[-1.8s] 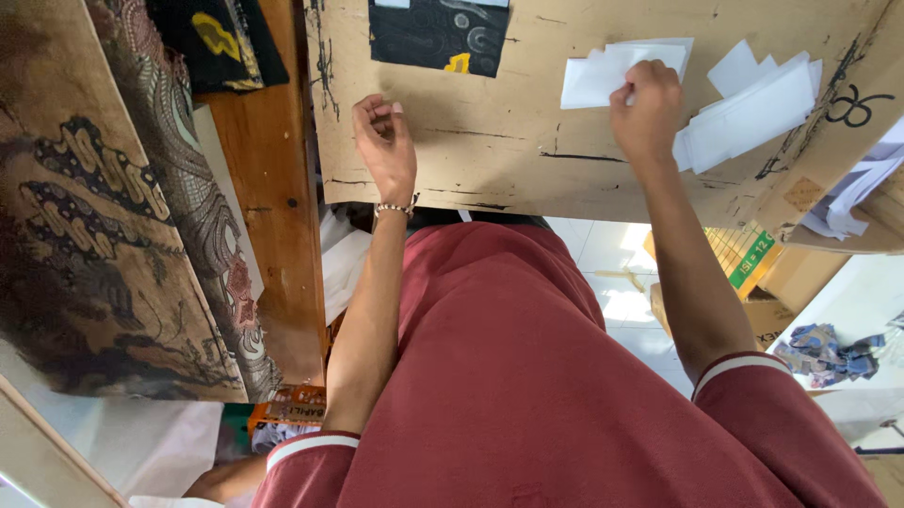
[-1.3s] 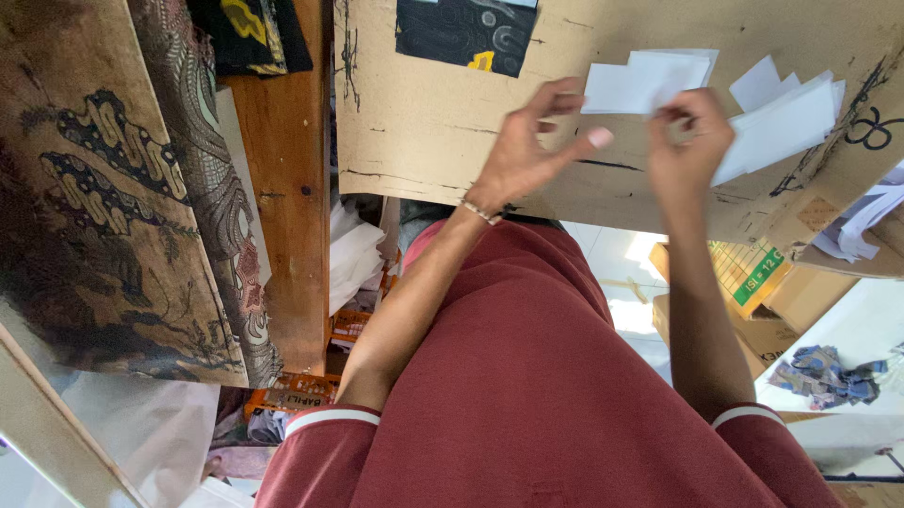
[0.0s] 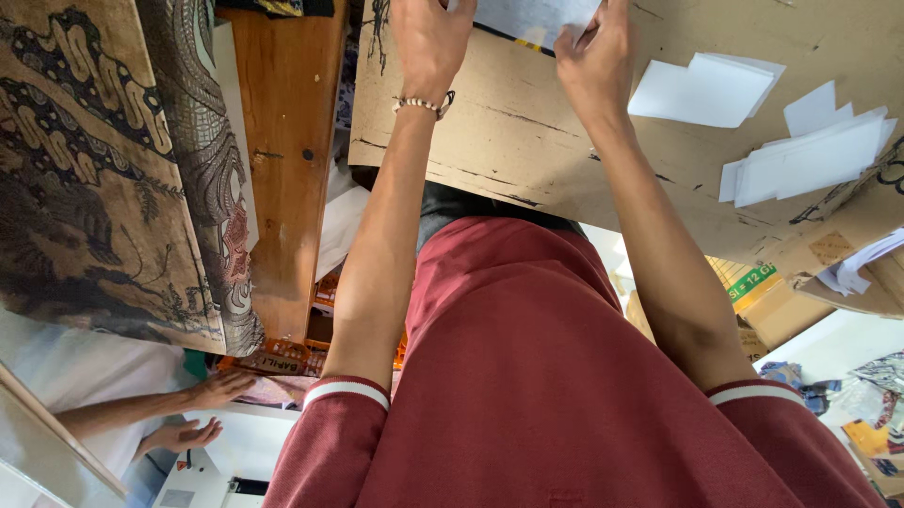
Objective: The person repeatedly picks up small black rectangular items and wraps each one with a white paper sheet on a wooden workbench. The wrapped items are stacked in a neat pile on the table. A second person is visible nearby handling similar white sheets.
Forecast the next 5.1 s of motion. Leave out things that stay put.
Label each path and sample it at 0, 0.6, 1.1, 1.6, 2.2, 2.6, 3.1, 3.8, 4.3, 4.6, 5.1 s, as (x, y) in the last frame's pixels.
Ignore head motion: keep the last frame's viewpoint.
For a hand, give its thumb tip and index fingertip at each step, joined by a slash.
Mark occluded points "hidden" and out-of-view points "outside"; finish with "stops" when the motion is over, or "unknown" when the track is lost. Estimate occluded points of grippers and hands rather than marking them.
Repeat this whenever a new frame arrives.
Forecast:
black fabric piece with yellow motif: hidden hidden outside (500, 106) (497, 66) (510, 27) (499, 25) (499, 25) (499, 25) (499, 25) hidden
white notched sheet: hidden hidden hidden hidden hidden hidden hidden (723, 107) (657, 130) (509, 99) (499, 27)
left hand: outside (469, 28)/outside (581, 41)/outside (538, 125)/(525, 82) (449, 68)/outside (447, 39)/(444, 30) (424, 33)/(408, 12) (533, 122)/(526, 99) (649, 167)/(628, 106) (492, 92)/(498, 88) (452, 7)/(433, 13)

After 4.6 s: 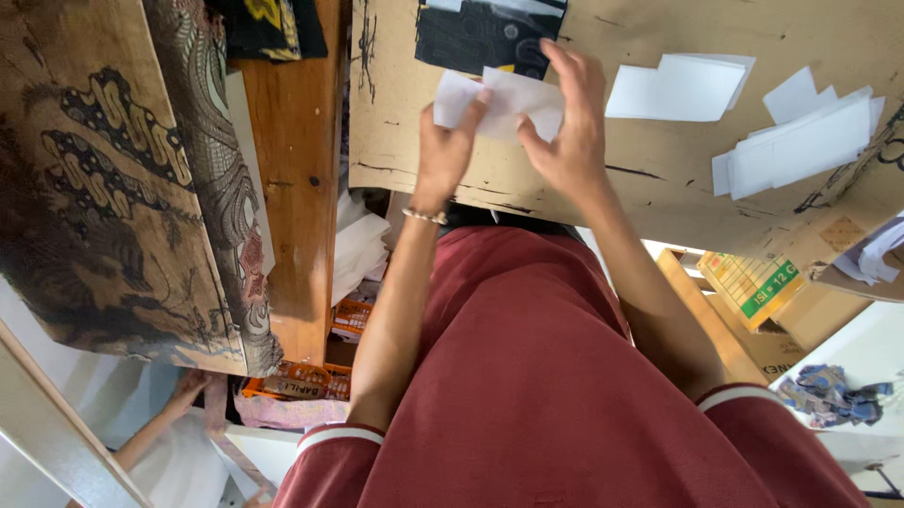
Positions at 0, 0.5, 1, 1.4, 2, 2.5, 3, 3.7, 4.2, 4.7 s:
white notched sheet: (500, 104) (491, 45) (496, 48) (516, 61) stops
small stack of white sheets: (678, 89) (678, 89) (678, 89) (693, 103) (675, 173) (713, 222) (748, 238) (784, 275) (793, 313) (793, 313)
large stack of white sheets: (801, 141) (801, 141) (801, 141) (801, 141) (801, 141) (801, 141) (771, 146) (748, 195) (660, 165) (671, 165)
left hand: (485, 100)/(491, 98) (446, 31)/(429, 37) (447, 36)/(427, 4) (520, 113)/(506, 76) (615, 177)/(604, 140) (657, 209)/(664, 193) (648, 208)/(663, 185) (672, 194)/(670, 172) (641, 181)/(614, 164) (654, 179)/(628, 158)
right hand: (530, 121)/(543, 74) (525, 57)/(539, 24) (566, 74)/(588, 24) (713, 118)/(741, 75) (674, 193)/(678, 167) (723, 217)/(749, 199) (773, 161)/(814, 162) (837, 270)/(814, 226) (697, 194)/(704, 150) (689, 203)/(720, 151)

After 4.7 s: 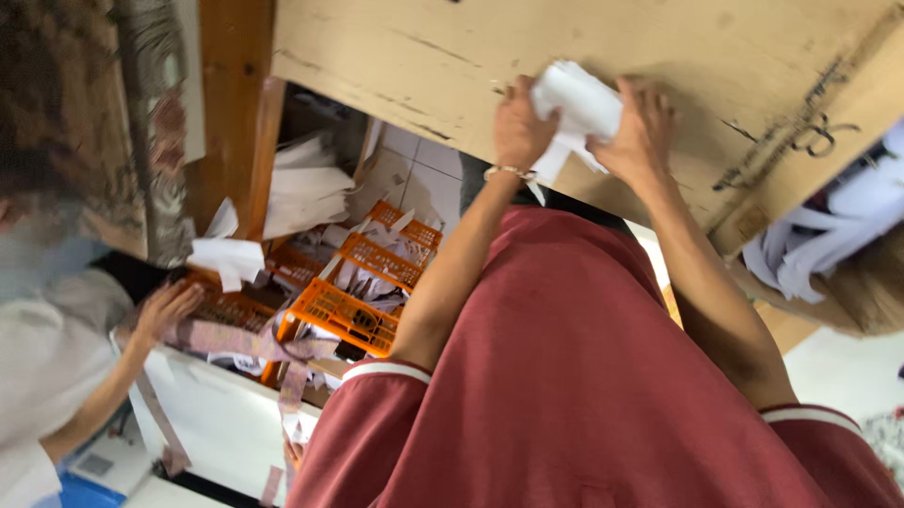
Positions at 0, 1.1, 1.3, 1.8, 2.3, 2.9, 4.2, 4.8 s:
large stack of white sheets: (579, 102) (648, 65) (647, 58) (652, 66) (657, 82) stops
black fabric piece with yellow motif: hidden hidden hidden outside outside outside (414, 41) (396, 3)
left hand: (557, 109)/(532, 81) (561, 123)/(538, 98) (564, 128)/(543, 103) (539, 73)/(522, 45) (539, 55)/outside (546, 25)/outside outside/(374, 2) outside
right hand: (591, 140)/(619, 81) (671, 79)/(682, 48) (674, 73)/(692, 22) (696, 53)/(732, 4) outside outside (423, 27)/(435, 8) outside

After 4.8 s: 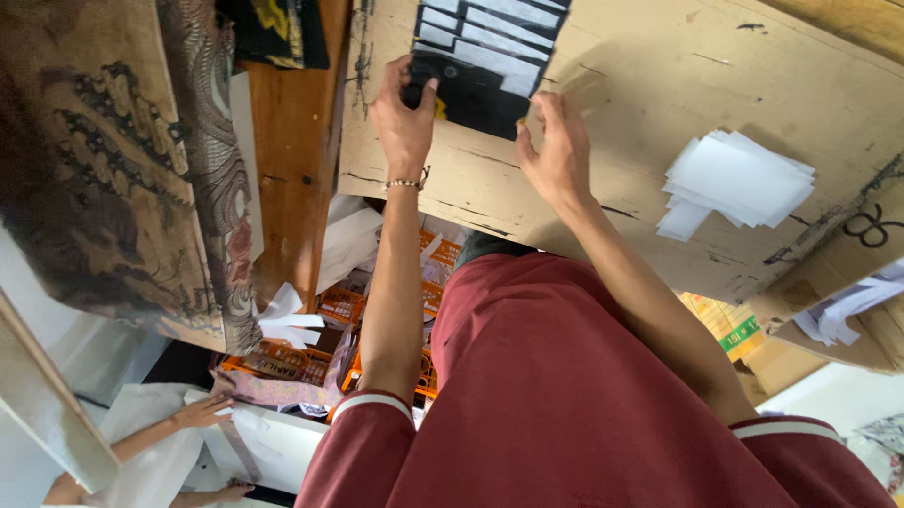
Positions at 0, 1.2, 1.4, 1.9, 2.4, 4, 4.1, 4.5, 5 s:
white notched sheet: hidden (842, 215) (809, 290) (510, 244) (425, 116) (463, 107) stops
left hand: (435, 81)/(411, 56) (679, 225)/(674, 186) (741, 263)/(728, 207) (495, 204)/(507, 198) (409, 93)/(395, 62) (459, 215)/(432, 202) (469, 210)/(443, 198) (475, 195)/(469, 190) (484, 193)/(486, 200)
right hand: (525, 123)/(535, 94) (779, 200)/(785, 199) (740, 239)/(759, 245) (524, 218)/(525, 202) (479, 124)/(487, 103) unknown

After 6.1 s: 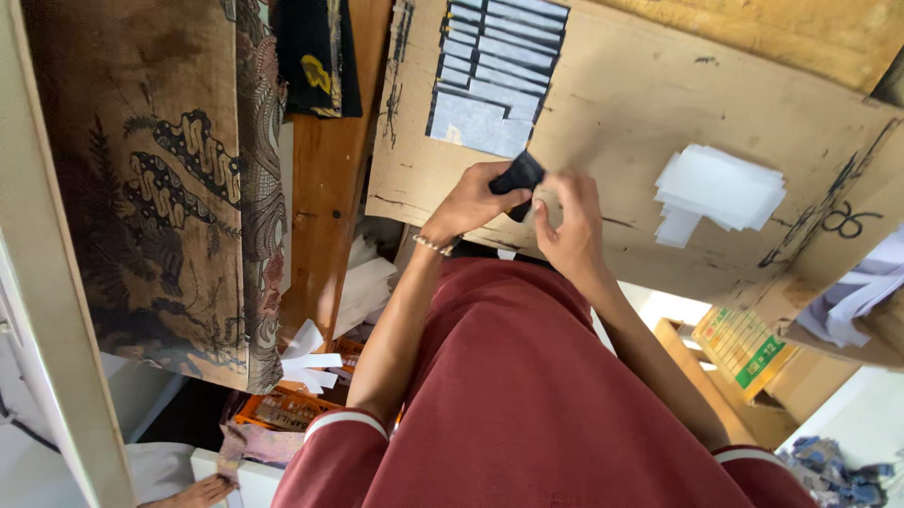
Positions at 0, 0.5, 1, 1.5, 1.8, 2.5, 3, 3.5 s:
black fabric piece with yellow motif: (520, 181) (457, 200) (469, 144) stops
white notched sheet: hidden hidden hidden hidden hidden (748, 193) (785, 200) (497, 213)
left hand: (528, 196)/(525, 187) (427, 189)/(430, 190) (422, 138)/(411, 125) (427, 139)/(412, 121) (422, 144)/(389, 123) (490, 193)/(477, 166) (572, 208)/(557, 176) (492, 203)/(500, 200)
right hand: (542, 205)/(550, 179) (473, 216)/(475, 208) (496, 164)/(504, 147) (501, 154)/(510, 138) (561, 172)/(573, 152) (735, 199)/(736, 195) (756, 216)/(762, 215) (505, 225)/(513, 210)

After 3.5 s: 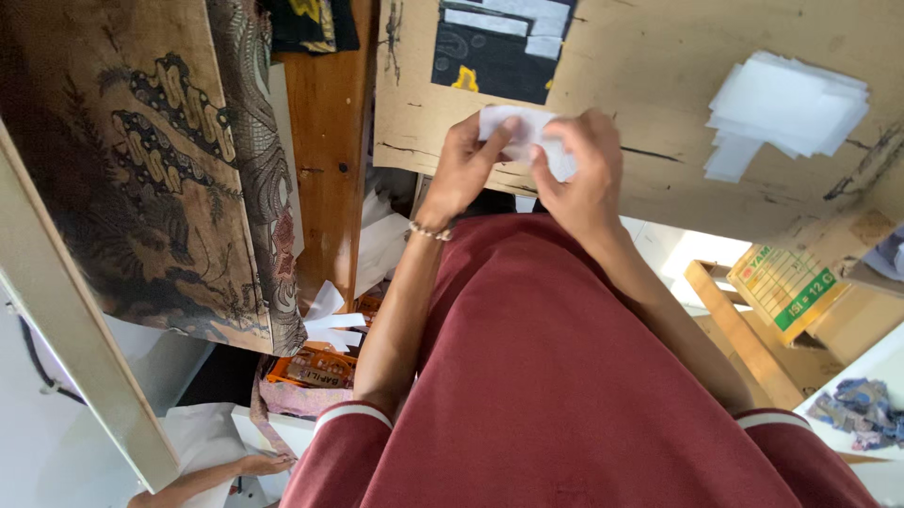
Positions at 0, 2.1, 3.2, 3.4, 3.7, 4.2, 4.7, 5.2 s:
white notched sheet: (527, 137) (489, 55) (489, 55) (489, 55) (489, 55) (489, 55) hidden hidden
black fabric piece with yellow motif: hidden hidden hidden (704, 7) (561, 75) (484, 129) (491, 80) (496, 80)
left hand: (519, 127)/(529, 124) (476, 117)/(460, 89) (588, 42)/(568, 1) (690, 43)/outside (600, 56)/(603, 59) (447, 99)/(451, 87) (437, 71)/(417, 51) (451, 87)/(426, 78)

